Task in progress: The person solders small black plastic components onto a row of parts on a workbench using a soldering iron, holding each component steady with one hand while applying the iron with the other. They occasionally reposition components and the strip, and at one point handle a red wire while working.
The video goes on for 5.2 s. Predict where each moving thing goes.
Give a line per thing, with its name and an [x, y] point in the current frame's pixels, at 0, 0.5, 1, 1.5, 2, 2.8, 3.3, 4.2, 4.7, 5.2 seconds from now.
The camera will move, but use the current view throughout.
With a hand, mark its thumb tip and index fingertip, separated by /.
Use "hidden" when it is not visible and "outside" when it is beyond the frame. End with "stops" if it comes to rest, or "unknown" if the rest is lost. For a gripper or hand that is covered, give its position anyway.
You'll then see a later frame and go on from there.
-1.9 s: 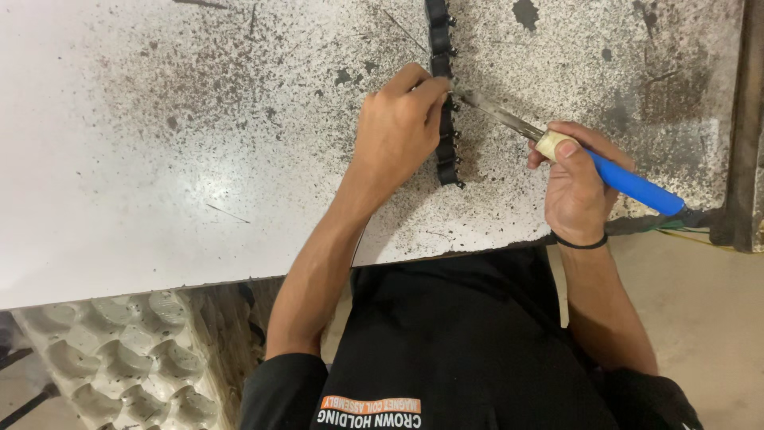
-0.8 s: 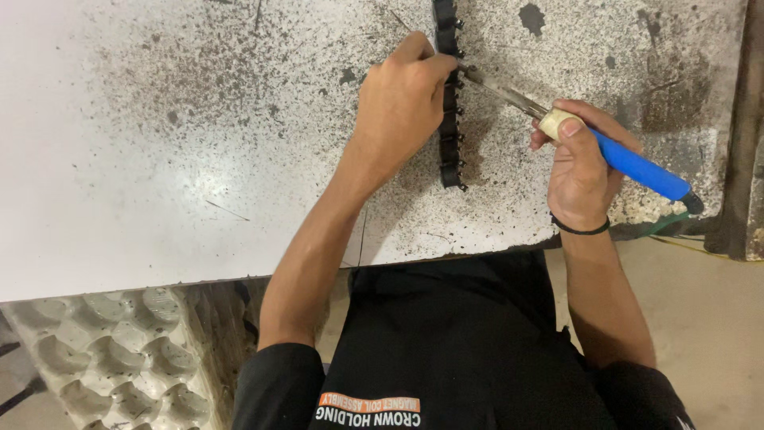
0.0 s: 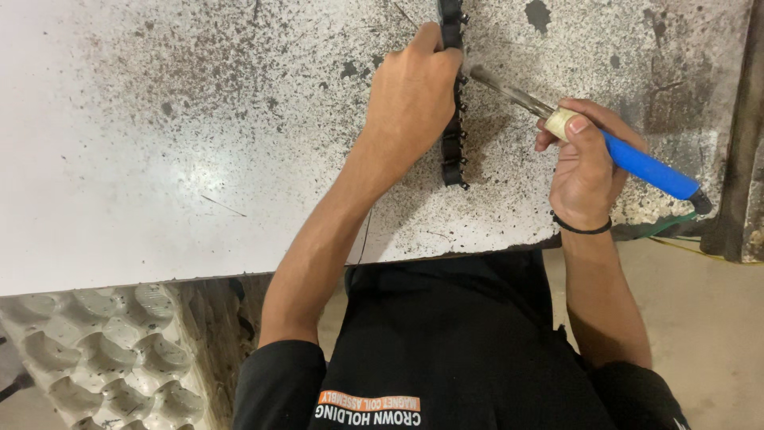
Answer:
blue-handled soldering iron: [587, 135] [571, 159] [560, 113] [596, 75] [580, 74] [586, 69] [580, 66] [608, 44] [565, 35] [572, 31]
thin solder wire: [369, 217] [369, 225] [357, 192] [352, 189] [358, 183] [366, 190] [363, 184] [356, 176] [349, 176] [357, 181]
left hand: [439, 70]/[448, 64] [437, 95]/[447, 88] [427, 59]/[431, 52] outside [422, 21]/[435, 8] [439, 19]/[441, 8] [430, 15]/[433, 12] [440, 13]/[453, 16] outside outside
right hand: [581, 122]/[567, 105] [565, 147]/[557, 130] [555, 108]/[546, 93] [592, 61]/[583, 47] [573, 59]/[561, 43] [581, 47]/[565, 34] [575, 47]/[562, 35] [598, 29]/[588, 8] [548, 19]/[541, 4] [558, 13]/[545, 2]

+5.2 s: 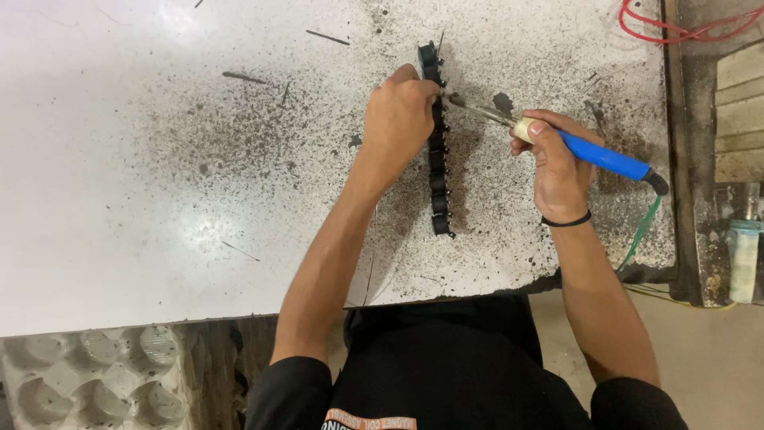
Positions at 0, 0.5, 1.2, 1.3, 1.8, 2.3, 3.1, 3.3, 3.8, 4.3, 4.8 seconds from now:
blue-handled soldering iron: [550, 137] [554, 138] [553, 136] [552, 137] [558, 107] [550, 113] [559, 112] [558, 112] [551, 114] [580, 102] [545, 98]
thin solder wire: [374, 248] [377, 247] [380, 226] [376, 240] [360, 215] [374, 205] [379, 210] [382, 203] [378, 204] [381, 207] [366, 204]
left hand: [428, 94]/[437, 91] [433, 99]/[437, 95] [430, 95]/[436, 93] [432, 93]/[436, 91] outside [423, 77]/[434, 70] [435, 83]/[434, 82] [429, 75]/[435, 77] [431, 77]/[433, 71] [444, 62]/[454, 69] [408, 78]/[419, 67]
right hand: [537, 125]/[527, 116] [545, 125]/[533, 117] [543, 124]/[532, 115] [539, 126]/[527, 116] [549, 94]/[540, 85] [537, 102]/[529, 91] [553, 98]/[542, 92] [550, 98]/[541, 90] [539, 102]/[529, 94] [567, 85]/[558, 73] [531, 88]/[526, 77]

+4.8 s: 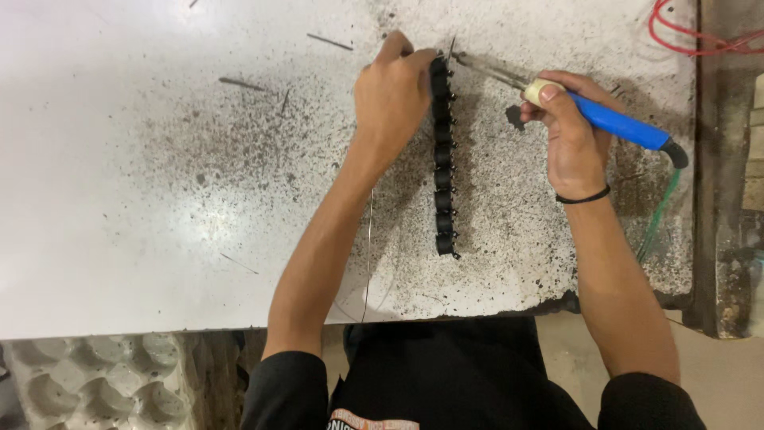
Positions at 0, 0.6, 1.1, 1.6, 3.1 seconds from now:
blue-handled soldering iron: [563, 102] [566, 107] [569, 108] [563, 107] outside
thin solder wire: [371, 205] [375, 210] [380, 217] [388, 202] [233, 213]
left hand: [418, 74]/[430, 62] [437, 60]/[440, 61] [436, 67]/[438, 67] [437, 59]/[443, 57] [238, 206]/[240, 201]
right hand: [549, 90]/[545, 77] [556, 92]/[544, 83] [568, 92]/[561, 82] [554, 92]/[546, 82] outside

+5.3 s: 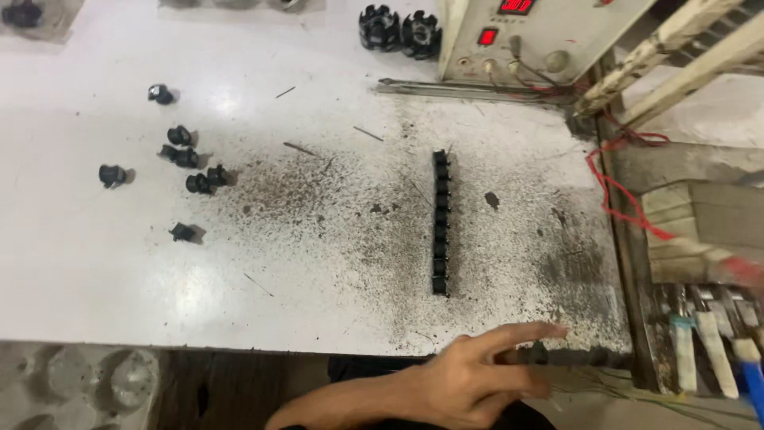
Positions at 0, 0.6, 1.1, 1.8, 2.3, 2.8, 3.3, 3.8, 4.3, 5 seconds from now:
thin solder wire: hidden [587, 405] [446, 337] [319, 275] [325, 276] [322, 281] [319, 285] [327, 290] hidden hidden
test probes with red leads: hidden [604, 364] [634, 358] [501, 332] [506, 334] [529, 359] [500, 338] [505, 335] [496, 324] [502, 313]
left hand: [511, 383]/[532, 389] [562, 400]/[575, 403] [402, 325]/[413, 322] [309, 283]/[312, 275] [312, 290]/[316, 277] [310, 291]/[313, 279] [310, 295]/[311, 289] [323, 292]/[315, 300] [329, 294]/[320, 306] [325, 298]/[319, 306]

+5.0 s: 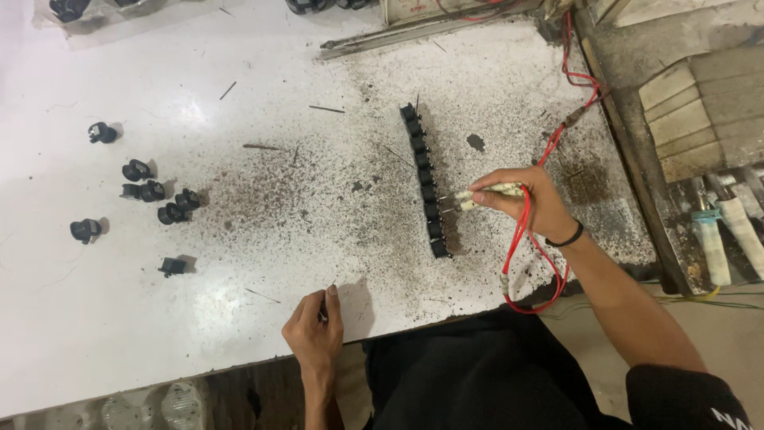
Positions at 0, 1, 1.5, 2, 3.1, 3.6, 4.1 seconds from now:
test probes with red leads: [511, 253] [496, 222] [505, 222] [493, 214] [484, 179] [471, 170] [600, 165]
left hand: [331, 287]/[328, 296] [336, 288]/[330, 299] [330, 286]/[327, 292] [316, 296]/[314, 277] [321, 293]/[318, 276] [319, 289]/[317, 274] [325, 283]/[327, 270]
right hand: [476, 202]/[473, 191] [466, 176]/[462, 166] [471, 164]/[466, 153] [461, 148]/[456, 138] [446, 105]/[442, 94] [452, 96]/[444, 82] [748, 205]/[744, 201]

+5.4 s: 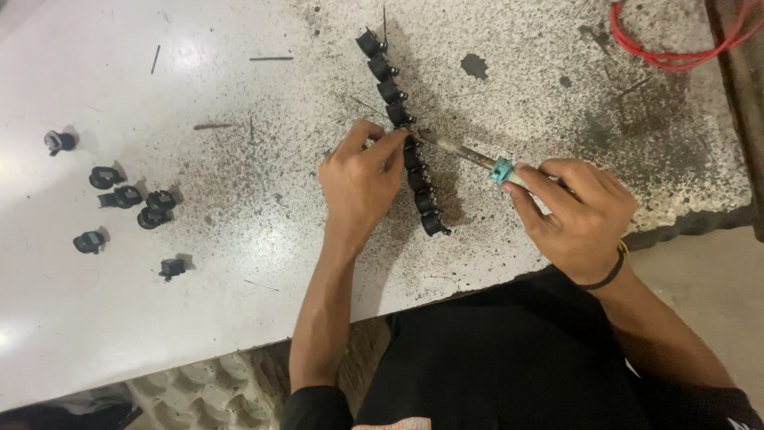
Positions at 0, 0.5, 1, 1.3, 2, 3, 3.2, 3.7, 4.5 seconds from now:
thin solder wire: [406, 130] [408, 133] [410, 131] [399, 134] [385, 154] [255, 249] [237, 238] [227, 241] [227, 241]
white soldering iron with teal collar: [501, 171] [504, 169] [505, 173] [518, 168] outside hidden hidden hidden hidden
left hand: [398, 142]/[404, 132] [410, 137]/[414, 131] [415, 132]/[419, 127] [405, 134]/[405, 127] [338, 149]/[348, 151] [276, 305]/[266, 308] [258, 276]/[263, 266] [255, 274]/[242, 287] [469, 198]/[433, 138]
right hand: [507, 186]/[519, 170] [518, 188]/[522, 176] [525, 185]/[528, 183] [533, 181]/[537, 173] outside [285, 103]/[282, 102] [290, 67]/[278, 72] [425, 20]/[387, 16] [443, 131]/[399, 77]

